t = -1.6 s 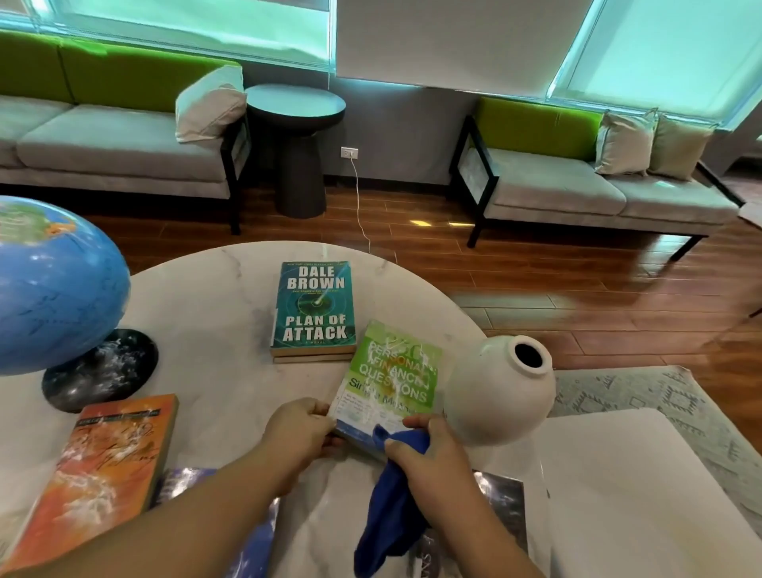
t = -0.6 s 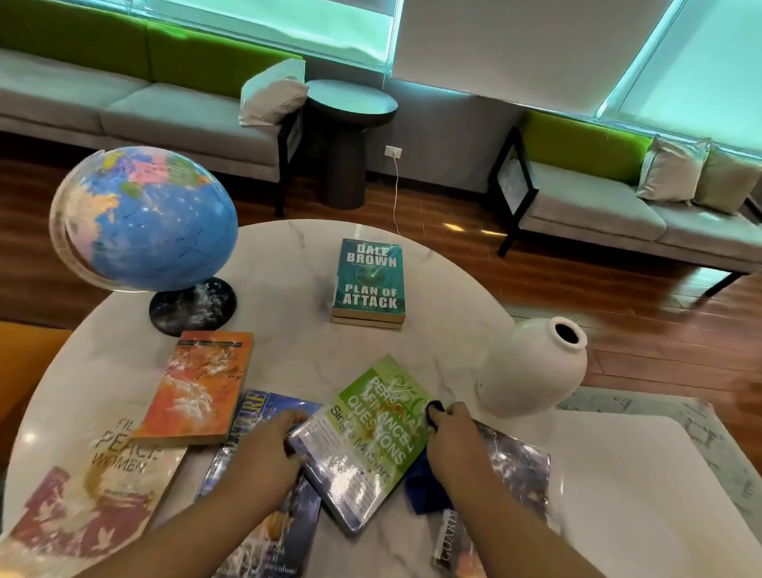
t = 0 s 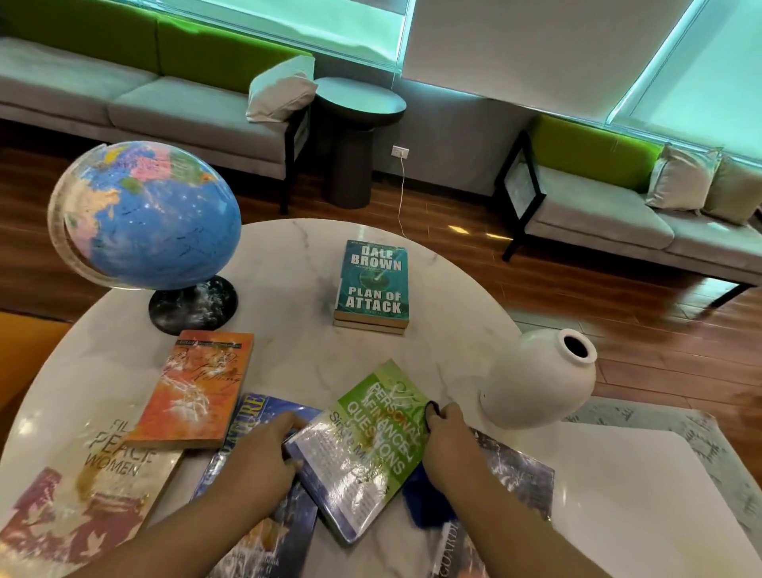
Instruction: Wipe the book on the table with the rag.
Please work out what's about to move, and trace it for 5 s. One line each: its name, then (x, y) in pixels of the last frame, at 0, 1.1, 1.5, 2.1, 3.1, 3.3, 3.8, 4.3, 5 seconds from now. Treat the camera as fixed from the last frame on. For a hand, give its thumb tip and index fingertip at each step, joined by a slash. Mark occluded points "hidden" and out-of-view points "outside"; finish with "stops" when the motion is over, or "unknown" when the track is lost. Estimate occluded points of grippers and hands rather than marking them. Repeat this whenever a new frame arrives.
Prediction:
blue rag: (425, 498) (422, 528) (414, 547) (420, 515) (413, 501) (415, 500) (428, 485) (429, 480) (423, 463)
right hand: (423, 419)/(426, 429) (430, 463)/(423, 417) (411, 471)/(397, 432) (416, 445)/(402, 419) (395, 435)/(390, 434) (398, 429)/(392, 415) (405, 417)/(419, 421) (407, 414)/(405, 398) (408, 405)/(395, 389)

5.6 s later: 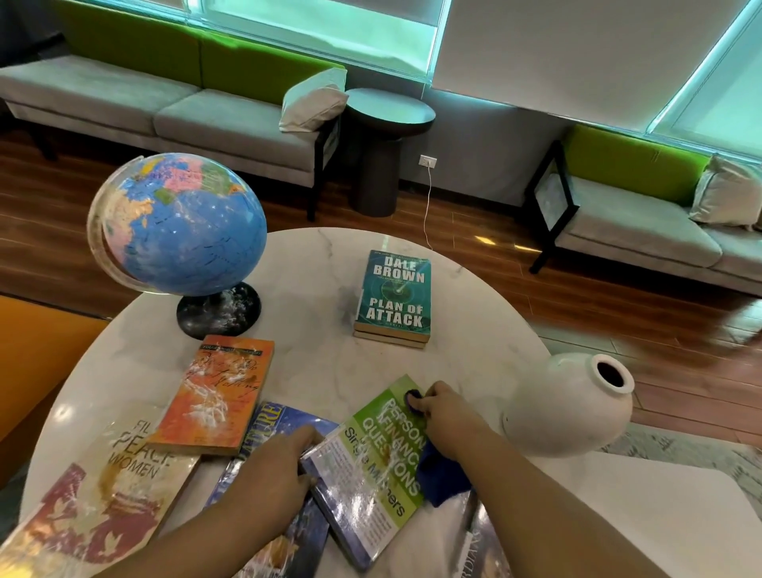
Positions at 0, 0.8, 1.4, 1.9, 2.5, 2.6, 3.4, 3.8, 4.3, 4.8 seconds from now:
green and white Personal Finance Questions book: (379, 467) (379, 468) (403, 475) (411, 475) stops
blue rag: (439, 476) (429, 500) (446, 515) (444, 521) (433, 553) (422, 577) (431, 555) (431, 551) outside outside
left hand: (316, 477)/(329, 452) (316, 474)/(327, 453) (346, 511)/(364, 450) (342, 511)/(358, 468) (332, 498)/(349, 474) (331, 498)/(349, 469) (331, 561)/(340, 538) outside/(326, 565) (333, 533)/(353, 490) (338, 531)/(361, 481)
right hand: (405, 415)/(423, 413) (396, 431)/(409, 437) (421, 427)/(438, 441) (423, 439)/(437, 449) (443, 479)/(435, 438) (424, 496)/(418, 459) (426, 477)/(416, 437) (419, 474)/(401, 450) (411, 517)/(394, 479) (417, 517)/(401, 487)

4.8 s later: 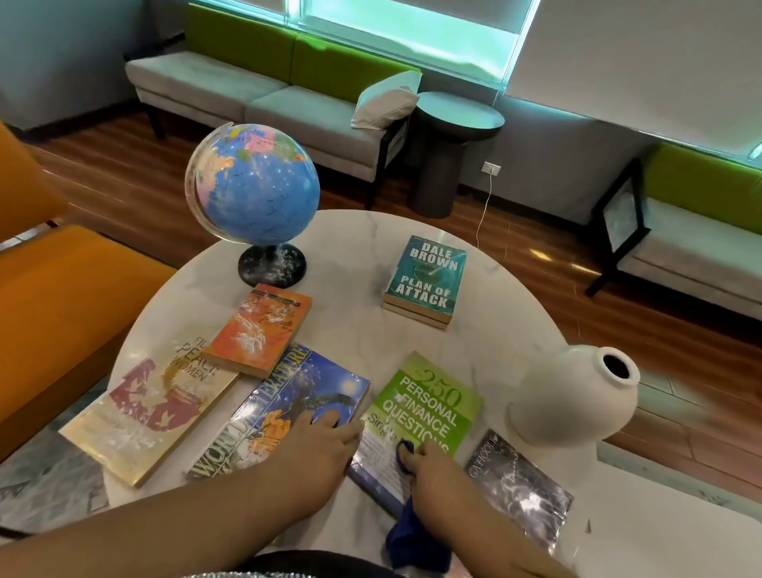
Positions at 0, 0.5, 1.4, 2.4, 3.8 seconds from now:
blue rag: (414, 539) (399, 551) (371, 542) (409, 532) (437, 467)
left hand: (337, 455)/(364, 422) (325, 473)/(347, 447) (317, 489)/(312, 496) (338, 464)/(343, 450) (344, 451)/(363, 432)
right hand: (407, 463)/(399, 439) (368, 481)/(379, 485) (349, 473)/(343, 451) (373, 467)/(386, 453) (424, 406)/(429, 402)

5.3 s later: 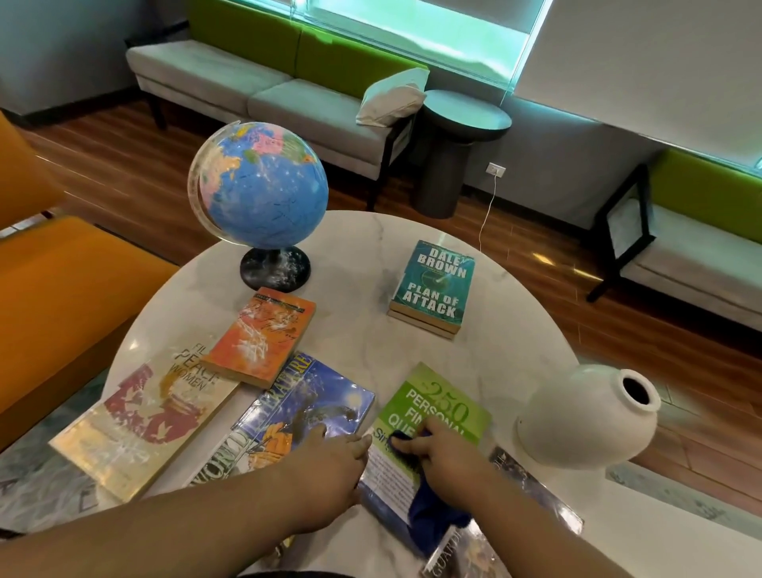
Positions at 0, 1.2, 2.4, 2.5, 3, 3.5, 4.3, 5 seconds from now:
blue rag: (432, 512) (417, 522) (432, 511) (410, 540) (417, 478) (401, 545) (408, 564) (402, 559)
left hand: (363, 488)/(371, 448) (320, 510)/(338, 499) (313, 506)/(338, 494) (319, 497)/(340, 491) (324, 494)/(337, 501) (319, 496)/(335, 497) (319, 501)/(326, 512) (352, 463)/(366, 450)
right hand: (396, 449)/(408, 447) (407, 462)/(399, 439) (429, 429)/(417, 397) (390, 448)/(377, 415) (404, 411)/(391, 391) (389, 478)/(377, 440) (418, 495)/(406, 445) (403, 488)/(386, 452)

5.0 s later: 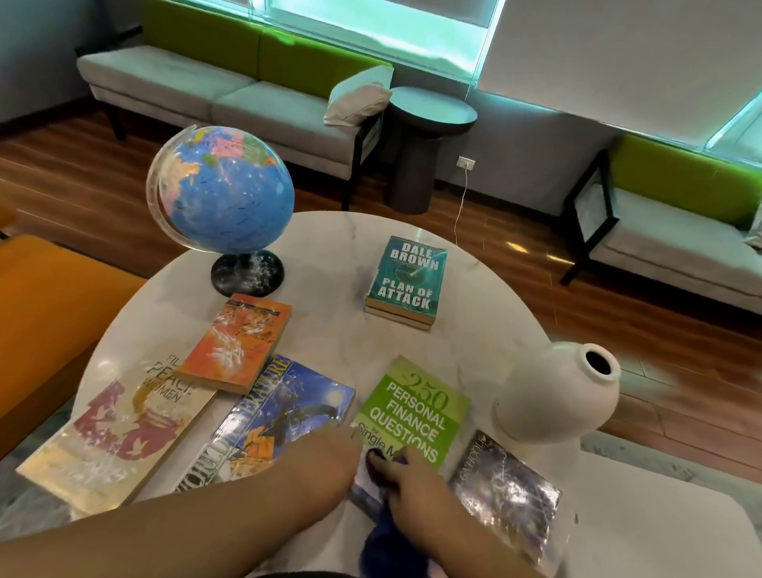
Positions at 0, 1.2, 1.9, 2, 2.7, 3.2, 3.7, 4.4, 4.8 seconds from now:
green and white Personal Finance Questions book: (404, 436) (411, 439) (407, 441) (404, 431) (405, 309) (415, 264) stops
blue rag: (392, 546) (445, 483) (467, 481) (473, 487) (451, 437) (440, 337) (433, 353) (481, 444) outside
left hand: (337, 457)/(350, 444) (392, 481)/(366, 404) (371, 435)/(368, 418) (366, 422)/(368, 409) (364, 313)/(370, 310) (371, 279)/(383, 280) (390, 297)/(395, 284) (369, 389)/(392, 378) (417, 471)/(428, 463)
right hand: (389, 477)/(371, 444) (455, 435)/(450, 411) (478, 415)/(462, 430) (474, 412)/(470, 450) (437, 383)/(432, 360) (437, 296)/(434, 284) (427, 308)/(432, 292) (461, 391)/(471, 402) (569, 520)/(565, 520)

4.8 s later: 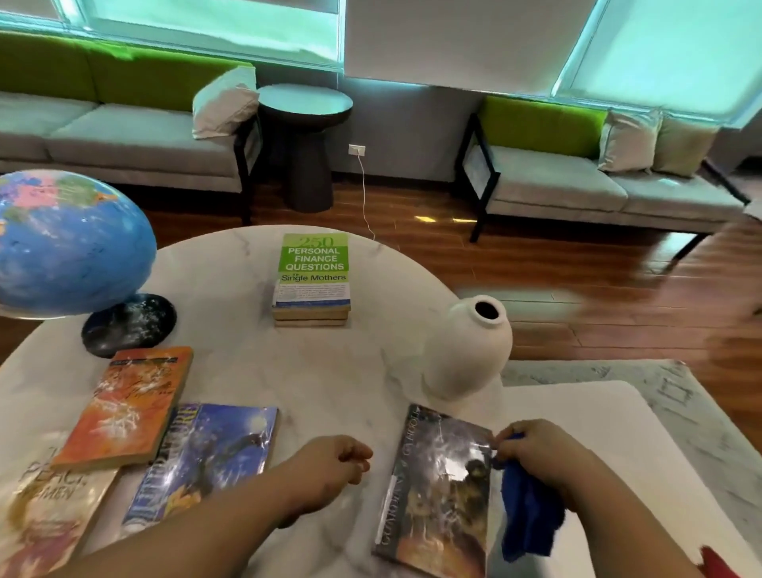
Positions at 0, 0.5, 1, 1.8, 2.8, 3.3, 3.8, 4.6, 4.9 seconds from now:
blue rag: (529, 508) (481, 549) (405, 482) (411, 516) (420, 524) (416, 560) (401, 570) (333, 499) (319, 506)
dark illustrated Guardians paperback: (438, 491) (405, 482) (347, 447) stops
left hand: (359, 468)/(369, 456) (346, 508)/(363, 482) (317, 492)/(312, 430) (313, 498)/(312, 447) (307, 498)/(311, 449) (308, 496)/(310, 448) (306, 500)/(310, 450) (308, 504)/(311, 449) (302, 502)/(311, 448)
right hand: (498, 459)/(496, 459) (453, 515)/(455, 509) (403, 435)/(397, 423) (370, 481)/(385, 471) (373, 473)/(376, 482) (366, 506)/(348, 489) (353, 508)/(339, 486) (318, 517)/(322, 497) (299, 530)/(309, 507)

